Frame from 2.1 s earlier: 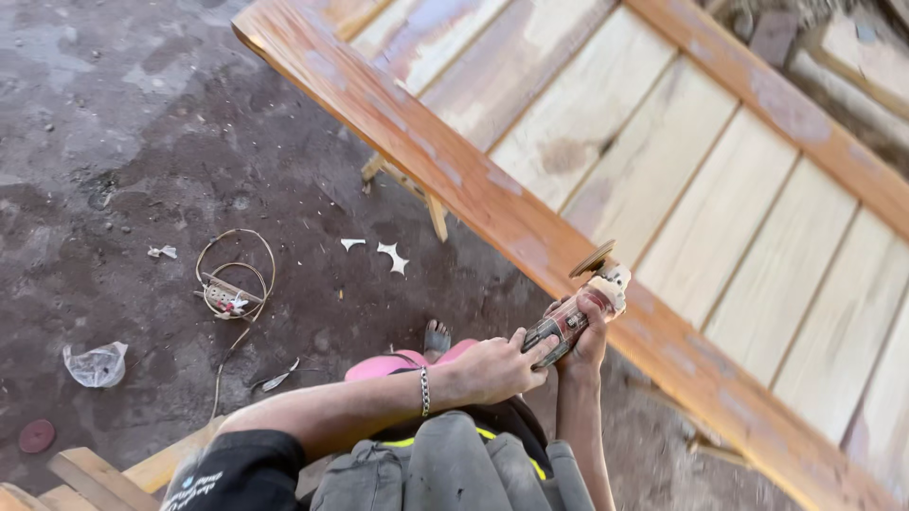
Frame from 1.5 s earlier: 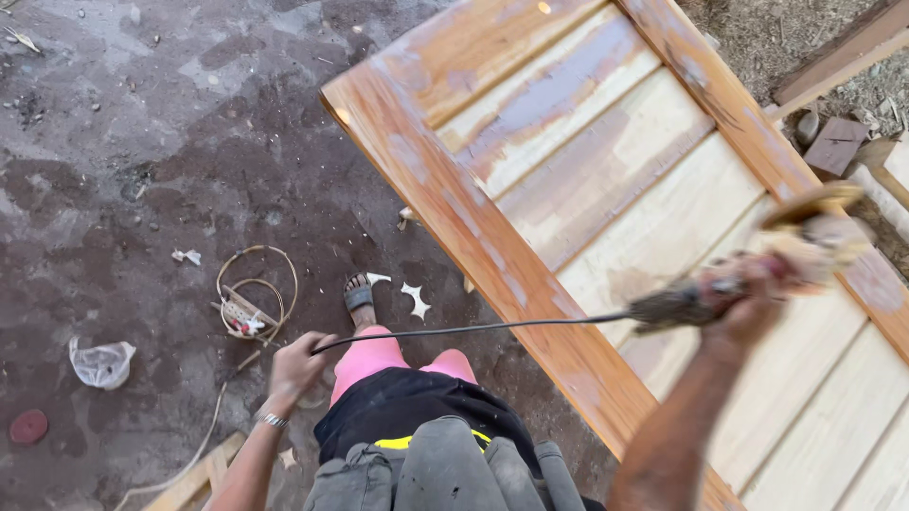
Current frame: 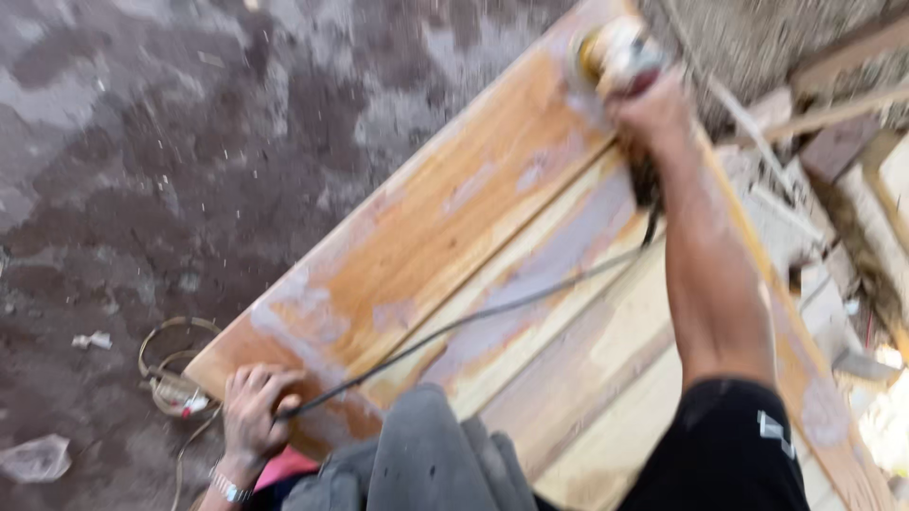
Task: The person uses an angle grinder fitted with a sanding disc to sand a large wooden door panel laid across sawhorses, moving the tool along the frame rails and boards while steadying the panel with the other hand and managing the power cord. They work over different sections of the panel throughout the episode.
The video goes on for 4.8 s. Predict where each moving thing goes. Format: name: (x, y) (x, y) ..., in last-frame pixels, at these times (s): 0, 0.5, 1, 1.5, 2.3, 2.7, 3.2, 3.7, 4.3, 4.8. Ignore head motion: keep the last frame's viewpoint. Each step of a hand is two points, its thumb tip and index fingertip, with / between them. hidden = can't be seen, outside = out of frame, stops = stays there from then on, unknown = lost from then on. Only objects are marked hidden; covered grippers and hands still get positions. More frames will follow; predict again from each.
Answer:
angle grinder with sanding disc: (633, 82) (612, 52) (639, 64) (647, 88) (656, 109) (671, 130) (663, 128) (609, 134) (620, 167) (481, 238)
black grinder power cord: (469, 318) (469, 300) (472, 316) (487, 321) (487, 315) (478, 334) (483, 327) (466, 311) (479, 333) (410, 300)
left hand: (299, 394)/(297, 373) (296, 384)/(292, 374) (301, 386)/(290, 374) (301, 379)/(290, 372) (300, 374)/(286, 368) (296, 372)/(283, 367) (297, 372)/(282, 368) (295, 373)/(282, 366) (300, 373)/(286, 367) (269, 389)/(275, 370)
right hand: (608, 93)/(638, 82) (592, 89)/(643, 50) (612, 89)/(663, 62) (623, 105)/(685, 79) (629, 134)/(684, 113) (635, 157)/(676, 142) (645, 150)/(700, 125) (581, 166)/(628, 137) (613, 194)/(659, 154) (492, 267)/(516, 230)

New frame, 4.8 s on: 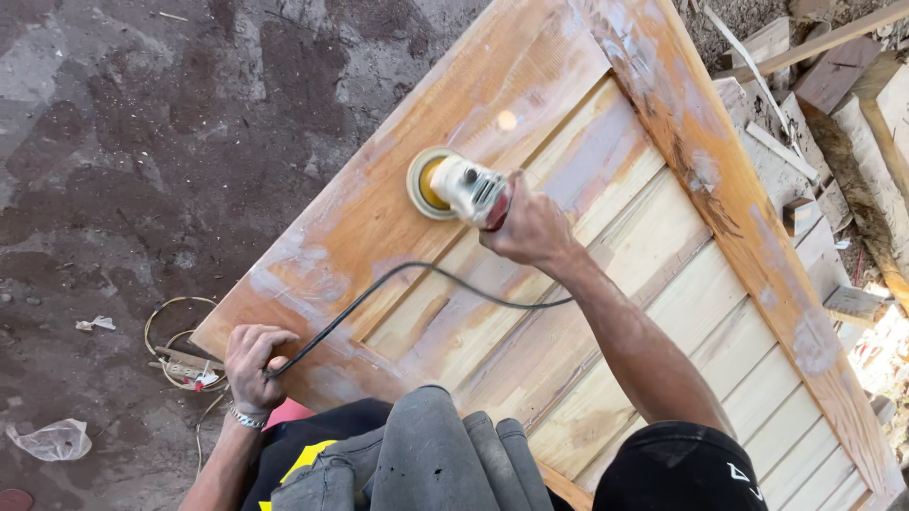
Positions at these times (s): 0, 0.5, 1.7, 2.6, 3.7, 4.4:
angle grinder with sanding disc: (480, 199) (474, 170) (449, 145) (355, 254) (435, 242) (482, 228)
black grinder power cord: (415, 264) (401, 274) (394, 273) (266, 394) (353, 296) (349, 309)
left hand: (287, 356)/(290, 338) (248, 360)/(238, 318) (244, 332)/(235, 316) outside/(13, 423) (204, 389)/(203, 353) (194, 377)/(201, 357)
right hand: (493, 227)/(515, 188) (487, 189)/(514, 147) (471, 166)/(491, 122) (376, 277)/(387, 233) (453, 264)/(474, 230) (469, 266)/(505, 219)

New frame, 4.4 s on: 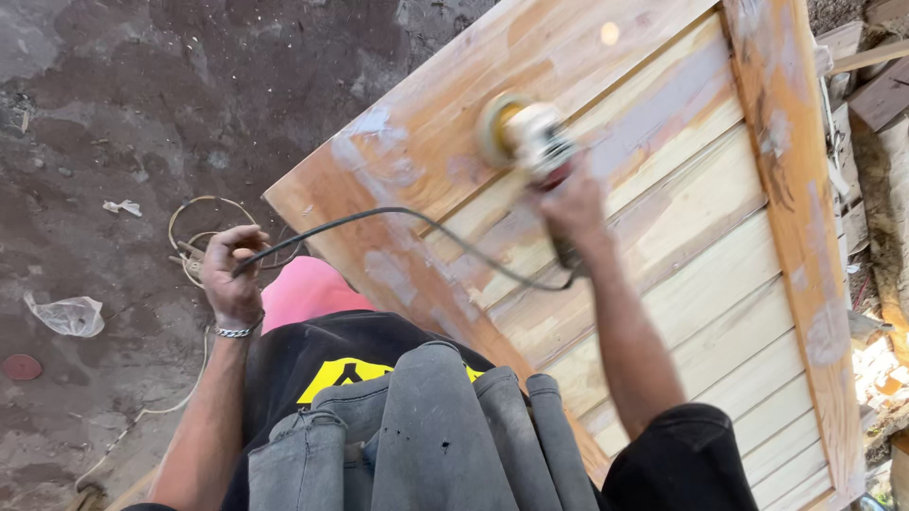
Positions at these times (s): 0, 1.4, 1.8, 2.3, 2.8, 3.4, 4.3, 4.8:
angle grinder with sanding disc: (544, 153) (450, 230) (513, 203) (475, 177) (434, 167) (492, 139) (361, 182) (447, 139)
black grinder power cord: (401, 210) (321, 335) (343, 336) (336, 331) (294, 307) (309, 305) (277, 278) (317, 260)
left hand: (248, 242)/(252, 228) (179, 361)/(165, 316) (206, 362)/(198, 316) (207, 347)/(195, 316) (165, 370)/(172, 318) (192, 366)/(199, 318) (170, 346)/(186, 294) (213, 324)/(222, 292)
right hand: (524, 189)/(569, 148) (462, 251)/(489, 223) (499, 234)/(543, 208) (484, 204)/(514, 167) (433, 201)/(466, 170) (468, 181)/(514, 143) (388, 203)/(407, 153) (446, 167)/(475, 130)

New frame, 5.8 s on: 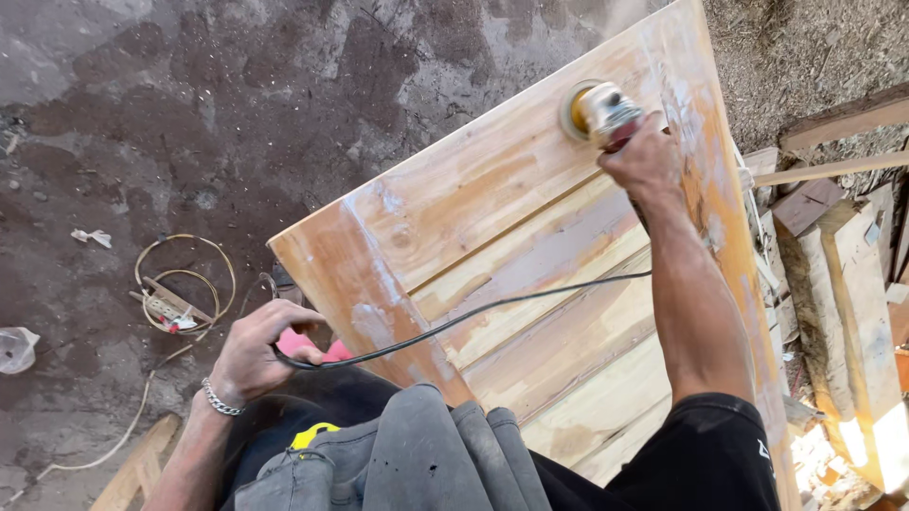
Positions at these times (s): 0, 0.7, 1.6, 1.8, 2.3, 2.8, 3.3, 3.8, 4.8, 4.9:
angle grinder with sanding disc: (614, 121) (443, 256) (396, 311) (439, 406) (292, 274) (311, 321) (393, 430) (428, 482) (406, 429) (403, 415)
black grinder power cord: (462, 317) (387, 301) (276, 341) (225, 351) (199, 305) (245, 309) (302, 346) outside hidden hidden
left hand: (324, 355)/(316, 320) (284, 345)/(289, 311) (170, 356)/(186, 320) (133, 318)/(138, 308) (93, 318)/(103, 274) (259, 353)/(268, 359) (384, 454)/(387, 453) outside/(428, 501) (398, 458)/(399, 446) (392, 444)/(388, 430)
right hand: (604, 156)/(650, 122) (459, 281)/(484, 237) (386, 337)/(420, 321) (408, 413)/(428, 412) (272, 298)/(340, 296) (276, 347)/(339, 357) (370, 437)/(391, 458) (416, 500)/(426, 509) (385, 442)/(400, 457) (391, 427)/(396, 439)

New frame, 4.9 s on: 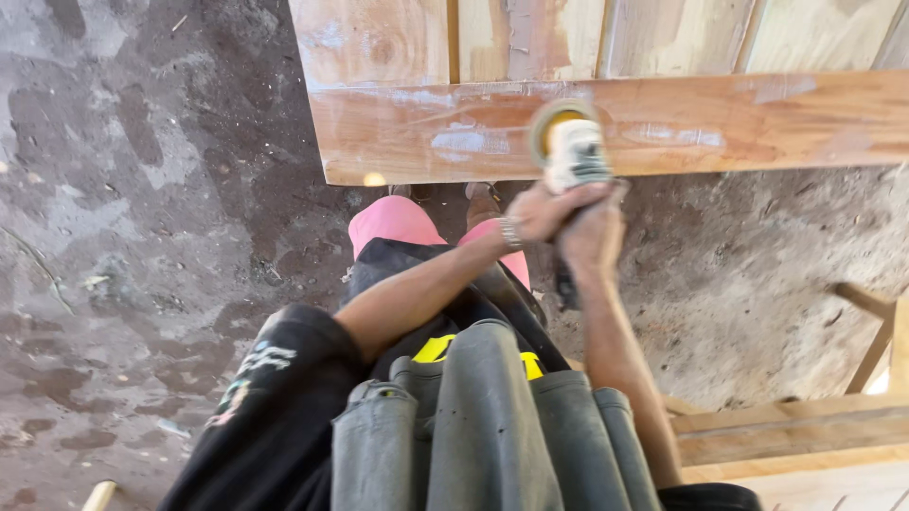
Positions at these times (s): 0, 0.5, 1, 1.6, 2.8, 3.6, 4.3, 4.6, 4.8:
angle grinder with sanding disc: (578, 165) (577, 140) (539, 140) (464, 174) (682, 194) (737, 133) (690, 172) (784, 177) (766, 172)
black grinder power cord: hidden (574, 253) hidden hidden (665, 289) hidden hidden (751, 272) (759, 274)
left hand: (591, 194)/(586, 189) (600, 158)/(608, 151) (557, 167)/(572, 162) (482, 200)/(499, 191) (703, 222)/(686, 213) (762, 156)/(754, 145) (708, 201)/(707, 191) (811, 205)/(797, 197) (793, 199)/(782, 190)
right hand: (573, 183)/(594, 187) (579, 177)/(608, 167) (556, 181)/(574, 167) (492, 208)/(506, 188) (691, 222)/(708, 216) (748, 160)/(775, 153) (732, 191)/(717, 201) (784, 203)/(795, 201) (772, 206)/(799, 192)

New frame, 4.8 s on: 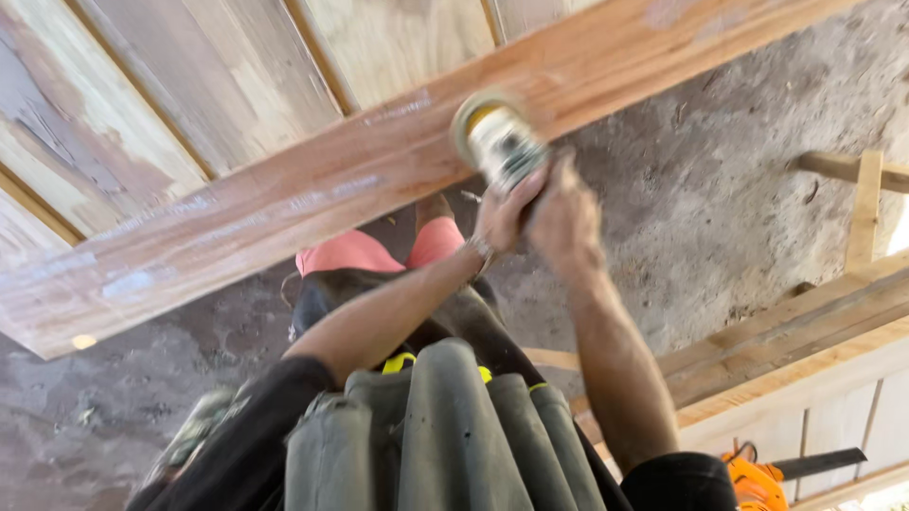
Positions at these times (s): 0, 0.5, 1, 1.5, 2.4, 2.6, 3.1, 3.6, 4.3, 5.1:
angle grinder with sanding disc: (510, 153) (580, 145) (614, 128) (438, 172) (606, 54) (752, 9) (728, 28) (648, 88) outside outside
black grinder power cord: (545, 261) (578, 252) (578, 260) hidden hidden (741, 141) (734, 148) (787, 138) (862, 125) (850, 94)
left hand: (534, 178)/(543, 161) (588, 179)/(581, 163) (632, 153)/(624, 144) (462, 189)/(477, 168) (626, 78)/(636, 49) (773, 36)/(749, 46) (764, 47)/(747, 47) (699, 111)/(701, 87) outside/(901, 8) outside
right hand: (533, 185)/(556, 159) (581, 177)/(600, 168) (596, 164)/(641, 148) (483, 194)/(487, 177) (651, 54)/(661, 57) (763, 35)/(784, 34) (748, 66)/(776, 54) (691, 91)/(685, 100) (892, 11)/outside outside

